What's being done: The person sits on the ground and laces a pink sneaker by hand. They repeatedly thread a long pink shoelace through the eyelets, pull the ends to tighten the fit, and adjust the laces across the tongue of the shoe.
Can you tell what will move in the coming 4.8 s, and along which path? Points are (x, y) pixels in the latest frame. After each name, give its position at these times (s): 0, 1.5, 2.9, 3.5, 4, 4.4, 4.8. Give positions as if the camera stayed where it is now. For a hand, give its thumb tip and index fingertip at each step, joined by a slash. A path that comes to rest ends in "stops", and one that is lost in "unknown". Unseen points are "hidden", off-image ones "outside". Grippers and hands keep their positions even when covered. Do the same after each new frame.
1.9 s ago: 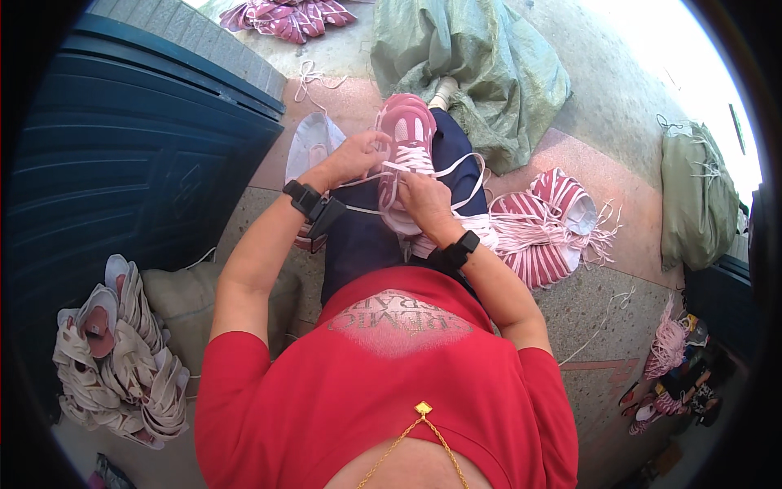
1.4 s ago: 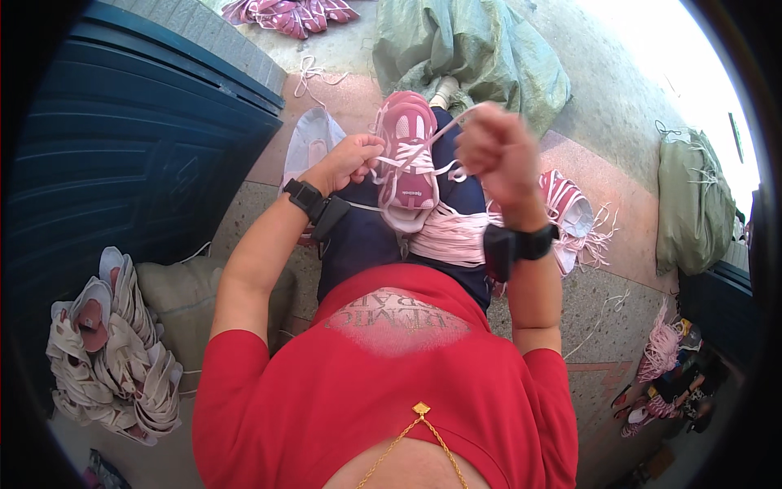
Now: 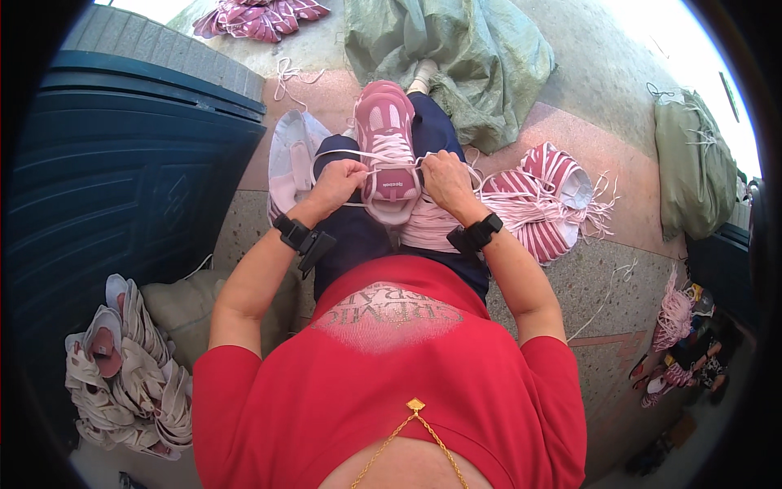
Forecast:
pink sneaker upper: (387, 152) (389, 149) (389, 150) (387, 149) (384, 130) (387, 153) (389, 152)
pale pink shoelace: (392, 152) (394, 151) (391, 152) (389, 153) (420, 148) (393, 157) (394, 155)
left hand: (364, 172)/(369, 173) (378, 170)/(379, 157) (360, 146)/(364, 135) (358, 150)/(361, 143) (419, 177)/(426, 171) (298, 103)/(306, 109) (364, 172)/(369, 179)
right hand: (427, 165)/(430, 169) (420, 173)/(421, 169) (451, 118)/(442, 123) (379, 175)/(386, 179) (508, 98)/(503, 127) (479, 145)/(474, 148) (432, 171)/(431, 173)

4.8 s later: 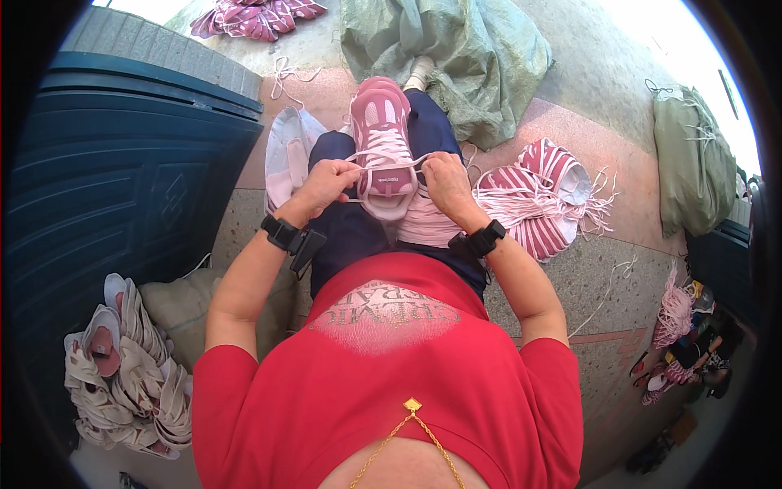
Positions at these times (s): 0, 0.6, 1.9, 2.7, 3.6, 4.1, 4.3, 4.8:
pink sneaker upper: (290, 155) (290, 155) (290, 155) (290, 155) (271, 148) (310, 148) (353, 151) (377, 155)
left hand: (359, 168)/(364, 174) (353, 175)/(353, 176) (365, 186)/(364, 180) (279, 136)/(267, 126) (234, 183)/(226, 193) (297, 192)/(297, 180) (278, 177)/(276, 167) (361, 208)/(362, 190)
right hand: (427, 166)/(426, 168) (421, 164)/(421, 166) (418, 177)/(413, 170) (452, 178)/(432, 166) (257, 226)/(262, 204) (299, 186)/(301, 181) (367, 172)/(360, 164) (437, 171)/(420, 181)

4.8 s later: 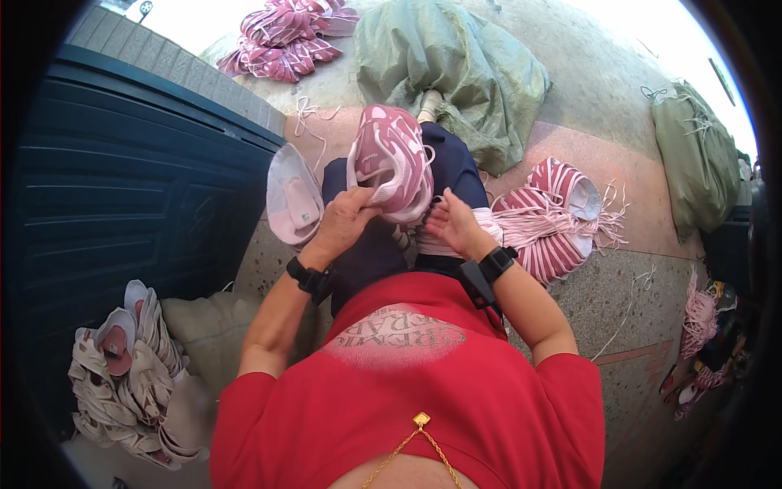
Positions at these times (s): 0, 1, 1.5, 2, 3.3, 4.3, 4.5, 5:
pale pink shoelace: hidden hidden hidden hidden (414, 181) (392, 148) stops
left hand: (377, 214)/(378, 198) (382, 190)/(364, 176) (380, 193)/(371, 183) (379, 200)/(374, 186) (382, 185)/(384, 194) (381, 140)/(380, 139) (376, 151)/(377, 142) (376, 150)/(380, 138)
right hand: (447, 184)/(433, 198) (406, 182)/(411, 166) (408, 191)/(413, 176) (431, 176)/(428, 166) (450, 188)/(454, 179) (402, 150)/(406, 152) (402, 149)/(409, 155) (400, 155)/(399, 156)

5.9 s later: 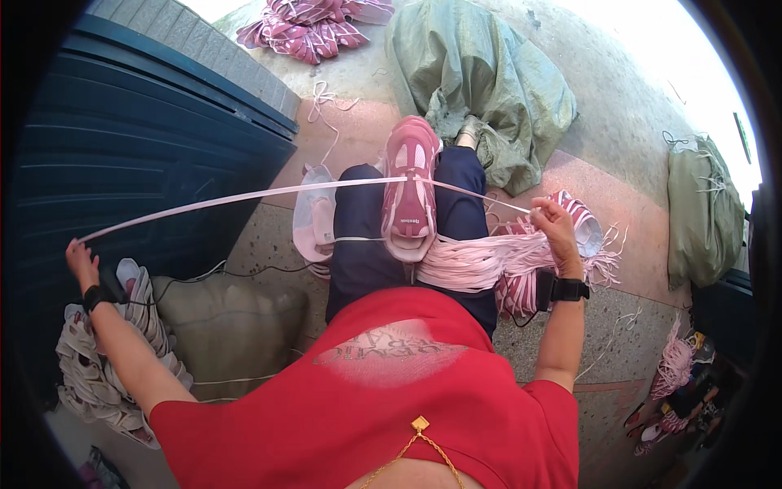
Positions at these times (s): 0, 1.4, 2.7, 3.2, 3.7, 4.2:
pale pink shoelace: (408, 178) (412, 179) (421, 167) (415, 172) (429, 168) (431, 169)
left hand: (79, 237)/(82, 236) (280, 154)/(281, 143) (418, 173)/(420, 179) (394, 157)/(396, 143) (425, 182)/(414, 182) (419, 189)/(412, 191)
right hand: (530, 210)/(528, 201) (547, 176)/(545, 178) (428, 169)/(430, 175) (422, 185)/(429, 176) (433, 188)/(428, 184) (428, 193)/(423, 182)

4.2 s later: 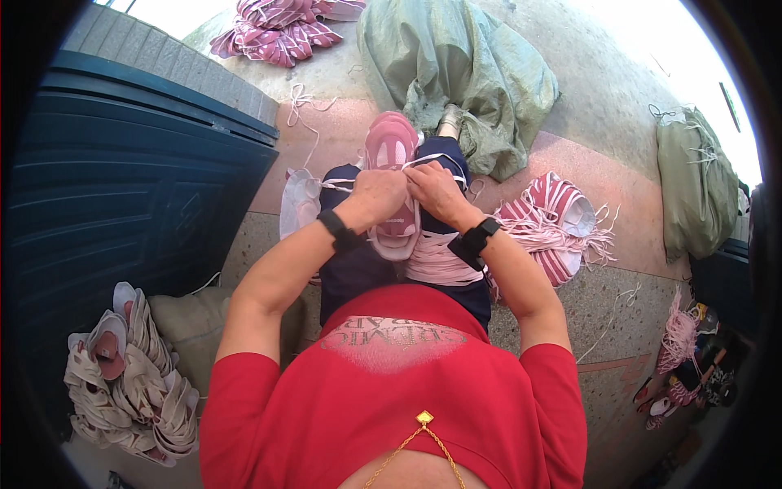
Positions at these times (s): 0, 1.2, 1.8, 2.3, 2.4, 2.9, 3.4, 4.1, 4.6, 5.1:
pale pink shoelace: (411, 164) (383, 164) (385, 171) (400, 169) (401, 167) (389, 179) (382, 166) (390, 173) (409, 164) (408, 167)
left hand: (399, 186)/(393, 188) (375, 169)/(368, 173) (385, 185)/(375, 178) (374, 182)/(375, 177) (376, 185)/(377, 179) (452, 240)/(460, 230) (376, 176)/(377, 174) (384, 165)/(380, 161) (378, 162)/(377, 159) (395, 155)/(385, 165)
right hand: (410, 189)/(404, 178) (388, 164)/(399, 167) (392, 184)/(395, 189) (386, 182)/(389, 183) (385, 183)/(391, 184) (445, 171)/(433, 175) (385, 170)/(376, 168) (408, 163)/(395, 168) unknown

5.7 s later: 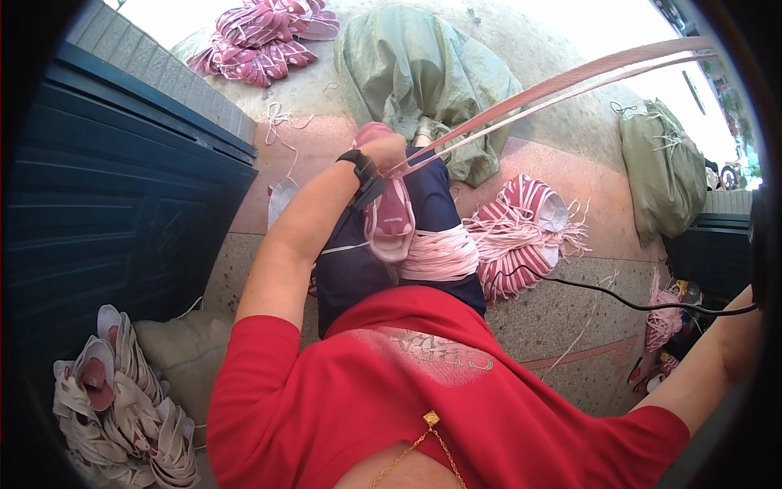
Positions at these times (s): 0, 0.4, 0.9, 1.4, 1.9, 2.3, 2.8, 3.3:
pale pink shoelace: (413, 164) (406, 167) (388, 174) (386, 179) stops
left hand: (400, 170)/(393, 167) (406, 164)/(400, 161) (166, 74)/(169, 93) (156, 192)/(155, 206) (367, 177)/(371, 179) (357, 190)/(355, 195) (369, 185)/(361, 187) (368, 196)/(365, 189)
right hand: (741, 250)/(738, 244) (735, 258)/(732, 253) (727, 260)/(725, 256) (557, 155)/(549, 153) (408, 181)/(409, 183) (406, 184)/(403, 182) (399, 187)/(407, 185) (409, 189)/(404, 185)

